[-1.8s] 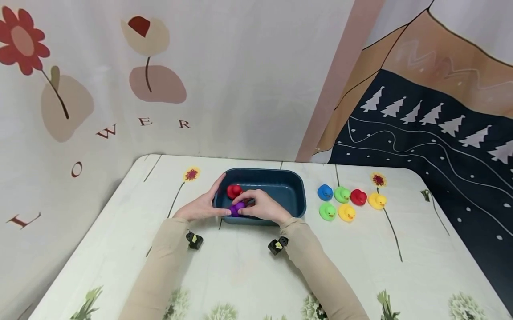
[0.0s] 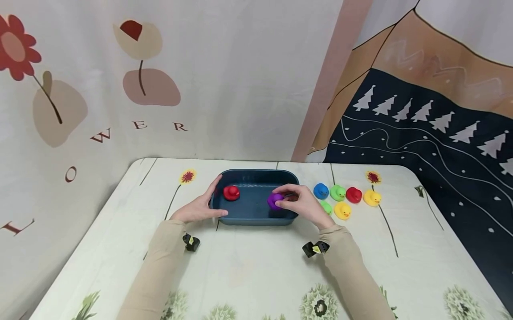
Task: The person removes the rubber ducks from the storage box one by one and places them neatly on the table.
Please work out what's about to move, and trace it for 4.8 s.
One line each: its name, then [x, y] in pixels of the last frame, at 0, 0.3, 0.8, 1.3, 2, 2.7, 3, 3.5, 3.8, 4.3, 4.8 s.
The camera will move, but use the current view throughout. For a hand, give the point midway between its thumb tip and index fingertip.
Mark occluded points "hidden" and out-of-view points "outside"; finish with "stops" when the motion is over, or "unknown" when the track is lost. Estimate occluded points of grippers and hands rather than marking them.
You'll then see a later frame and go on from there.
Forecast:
purple rubber duck: [276, 202] [283, 201] [293, 197] [305, 198] [324, 200] [340, 202] [349, 203] [360, 205] [361, 207] [360, 211] [360, 213]
right hand: [269, 198] [275, 196] [287, 193] [298, 193] [318, 196] [335, 198] [344, 198] [354, 200] [356, 202] [356, 207] [356, 210]

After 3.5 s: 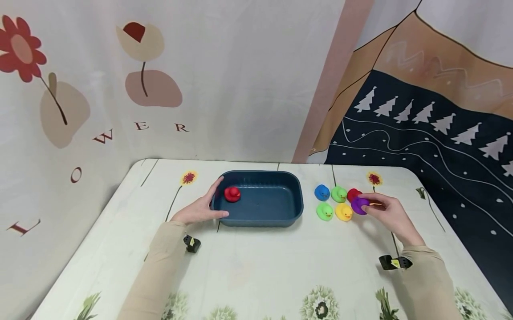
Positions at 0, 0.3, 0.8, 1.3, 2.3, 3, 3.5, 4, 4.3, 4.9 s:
right hand: [355, 202] [358, 204] [357, 209] [357, 211] [348, 202] [323, 200] [301, 201] [288, 194] [276, 191] [263, 188]

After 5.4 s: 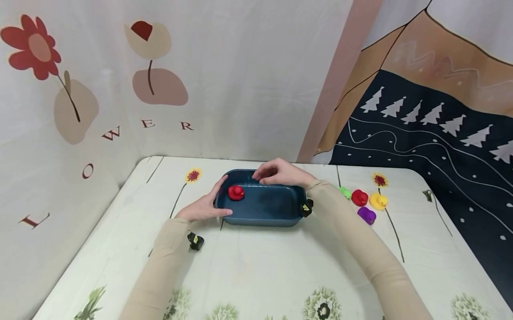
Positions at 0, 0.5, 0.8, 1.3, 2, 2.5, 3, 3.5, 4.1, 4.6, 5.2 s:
red rubber duck: [236, 192] [236, 192] [236, 192] [236, 193] [236, 194] [240, 189] [245, 184] [253, 177] [270, 175] [288, 179] [308, 190]
right hand: [250, 181] [235, 183] [228, 186] [226, 189] [228, 192] [232, 188] [235, 182] [245, 175] [263, 173] [281, 177] [302, 187]

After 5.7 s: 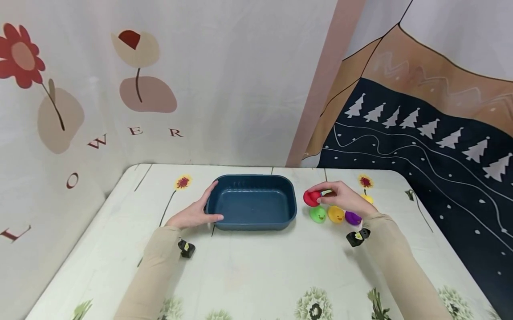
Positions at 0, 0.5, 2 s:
red rubber duck: [313, 197] [327, 202] [374, 214]
right hand: [307, 196] [323, 201] [370, 211]

